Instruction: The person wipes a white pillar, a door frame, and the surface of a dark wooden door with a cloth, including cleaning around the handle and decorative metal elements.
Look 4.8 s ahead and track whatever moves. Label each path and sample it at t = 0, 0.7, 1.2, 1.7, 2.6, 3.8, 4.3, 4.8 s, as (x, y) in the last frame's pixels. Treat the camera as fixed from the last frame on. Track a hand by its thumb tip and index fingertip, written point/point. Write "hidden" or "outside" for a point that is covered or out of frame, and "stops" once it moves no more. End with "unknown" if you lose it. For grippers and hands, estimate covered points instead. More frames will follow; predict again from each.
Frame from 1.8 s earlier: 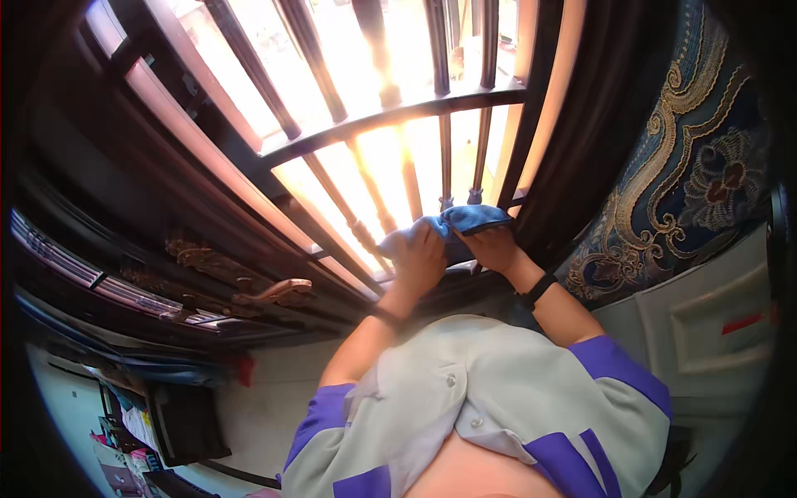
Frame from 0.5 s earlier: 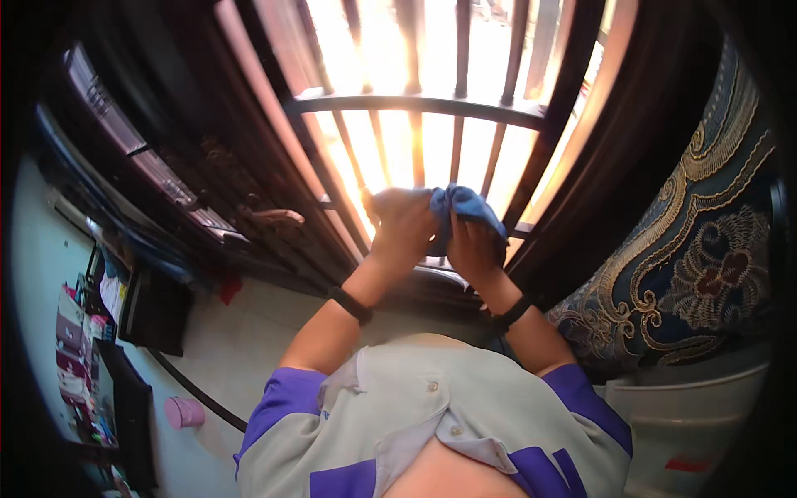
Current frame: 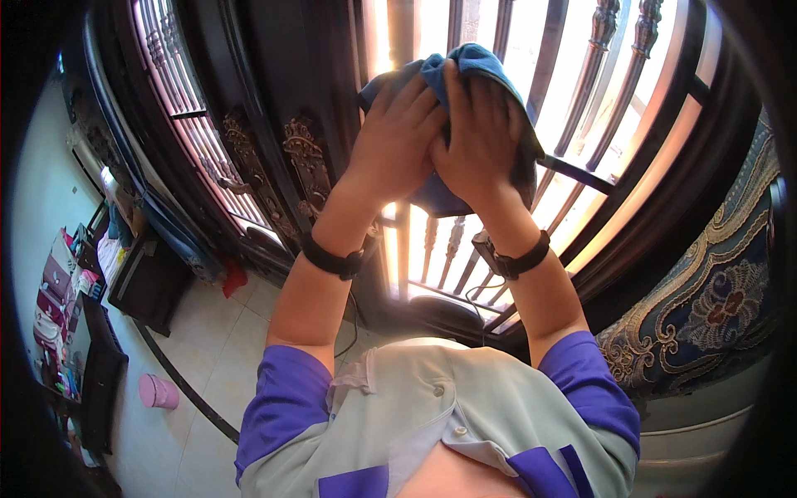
blue cleaning cloth: (448, 106) (432, 112) (433, 117) (435, 124) (429, 122) (428, 154) (503, 108) outside
left hand: (436, 135)/(449, 104) (291, 427)/(253, 407) unknown
right hand: (439, 126)/(446, 69) (429, 119)/(405, 86) (414, 114)/(403, 91) (418, 120)/(404, 99) (423, 124)/(406, 95) (429, 182)/(428, 157) (508, 138)/(505, 105) unknown

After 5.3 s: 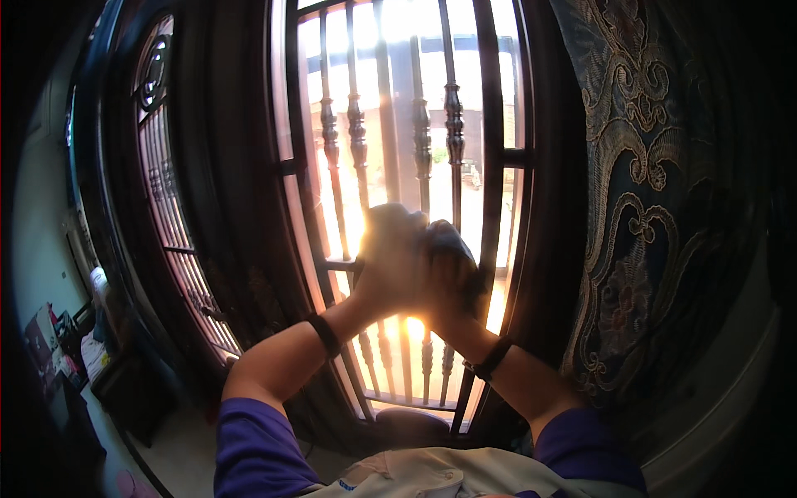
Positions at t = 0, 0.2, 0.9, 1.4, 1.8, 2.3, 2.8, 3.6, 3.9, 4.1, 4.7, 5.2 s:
blue cleaning cloth: (426, 249) (400, 199) (305, 68) (264, 148) (285, 226) (278, 222) (275, 265) (267, 280) (269, 308) (274, 288) (278, 319) (334, 371)
left hand: (423, 264)/(420, 224) (396, 219)/(392, 175) (275, 79)/(260, 50) (259, 176)/(247, 148) (269, 239)/(267, 215) (259, 245)/(265, 229) (264, 288)/(265, 271) (277, 312)/(269, 290) (274, 331)/(268, 311) (264, 308)/(262, 290) (264, 321)/(268, 307) (311, 369)/(322, 363)
right hand: (406, 277)/(424, 241) (388, 234)/(400, 192) (304, 77)/(303, 50) (270, 150)/(253, 119) (292, 233)/(277, 209) (289, 243)/(273, 218) (284, 295)/(281, 273) (270, 312)/(263, 287) (263, 332)/(256, 313) (276, 324)/(266, 303) (281, 343)/(272, 326) (349, 401)/(348, 384)

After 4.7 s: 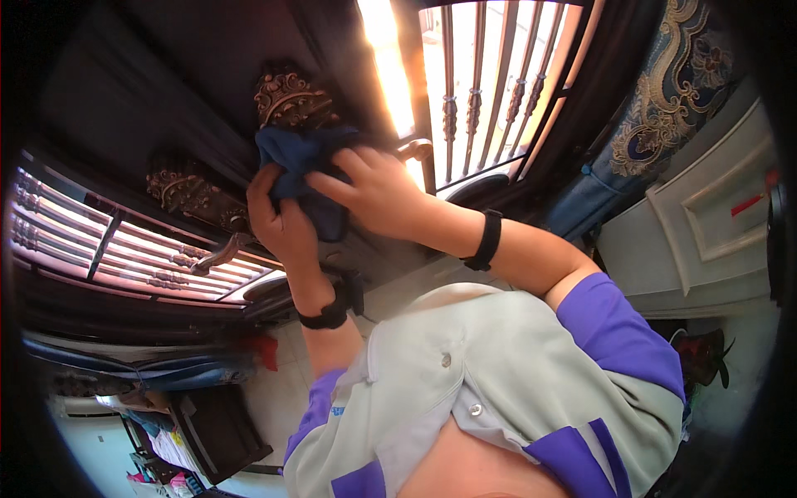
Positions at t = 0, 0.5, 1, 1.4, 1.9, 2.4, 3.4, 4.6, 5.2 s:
blue cleaning cloth: (309, 168) (433, 177) (411, 224) (343, 176) (389, 144) (378, 151) (418, 147) (454, 132) (519, 73)
left hand: (286, 194)/(277, 168) (415, 194)/(429, 173) (417, 253)/(416, 211) (317, 212)/(311, 202) (391, 182)/(383, 152) (371, 197)/(367, 178) (409, 166)/(393, 152) (444, 166)/(446, 158) (526, 103)/(502, 73)
right hand: (343, 196)/(316, 182) (457, 204)/(449, 183) (433, 245)/(421, 229) (378, 191)/(359, 163) (415, 188)/(400, 157) (421, 176)/(413, 152) (426, 157)/(422, 132) (447, 148)/(456, 125) (502, 78)/(501, 69)

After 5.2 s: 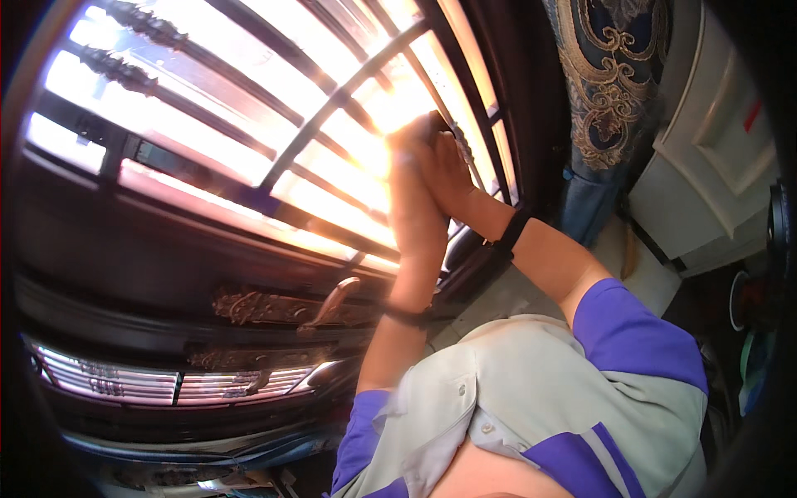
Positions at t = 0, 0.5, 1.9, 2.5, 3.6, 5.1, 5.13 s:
blue cleaning cloth: (423, 137) (464, 170) (475, 84) (488, 137) (372, 143) (221, 338) (222, 339)
left hand: (439, 171)/(408, 147) (449, 210)/(453, 171) (479, 142)/(467, 101) (494, 176)/(482, 155) (411, 196)/(369, 176) (238, 358)/(226, 355) (243, 359)/(230, 357)
right hand: (410, 152)/(406, 142) (449, 173)/(459, 157) (468, 103)/(463, 70) (480, 161)/(481, 135) (378, 155)/(353, 136) (219, 327)/(206, 318) (226, 334)/(212, 327)

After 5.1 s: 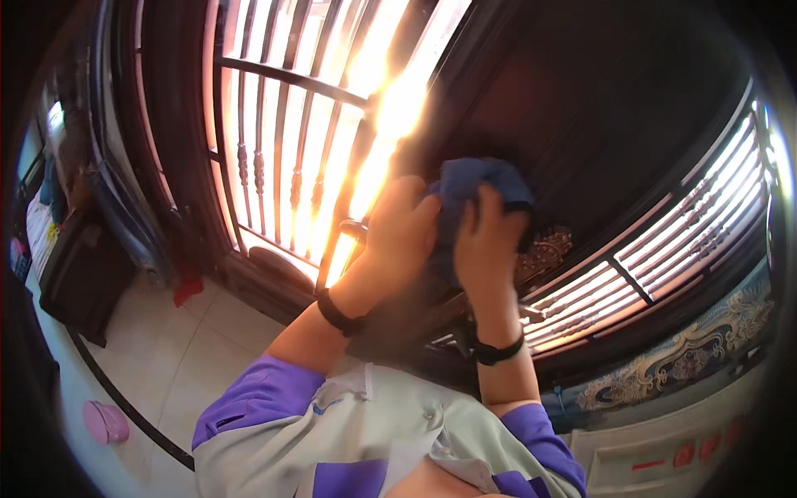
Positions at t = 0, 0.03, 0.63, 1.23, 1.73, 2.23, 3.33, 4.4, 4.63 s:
blue cleaning cloth: (471, 199) (463, 198) (429, 159) (353, 133) (330, 162) (368, 53) (345, 84) (290, 94) (238, 141)
left hand: (426, 215)/(435, 200) (418, 218)/(427, 203) (375, 170)/(394, 139) (305, 141)/(309, 115) (335, 164)/(322, 129) (391, 55)/(406, 17) (352, 95)/(369, 72) (292, 89)/(296, 66) (248, 132)/(239, 111)
right hand: (490, 201)/(498, 184) (471, 204)/(479, 186) (401, 150)/(416, 117) (390, 133)/(379, 107) (321, 166)/(320, 146) (373, 128)/(404, 82) (336, 150)/(365, 115) (266, 153)/(286, 129) (233, 163)/(234, 137)

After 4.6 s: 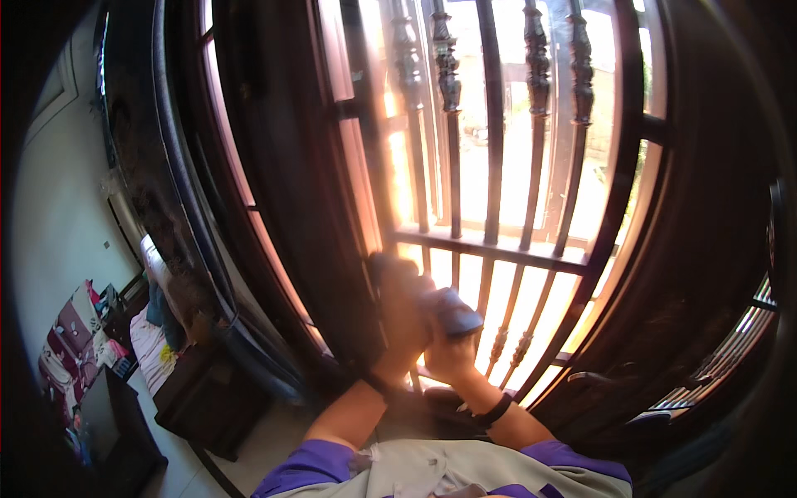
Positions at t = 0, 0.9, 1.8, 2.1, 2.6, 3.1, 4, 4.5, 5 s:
blue cleaning cloth: (433, 305) (404, 317) (426, 361) (415, 353) (498, 354) (504, 378) (499, 384) (433, 289) (419, 330)
left hand: (441, 294)/(424, 272) (413, 319)/(393, 285) (419, 365)/(421, 343) (402, 361)/(408, 338) (491, 353)/(512, 342) (485, 376)/(509, 370) (476, 393)/(496, 380) (416, 308)/(424, 281) (406, 352)/(411, 329)
right hand: (432, 327)/(429, 303) (404, 332)/(405, 325) (422, 367)/(426, 362) (407, 367)/(406, 363) (475, 358)/(486, 349) (481, 372)/(495, 367) (489, 385)/(499, 383) (424, 319)/(438, 301) (415, 350)/(417, 324)

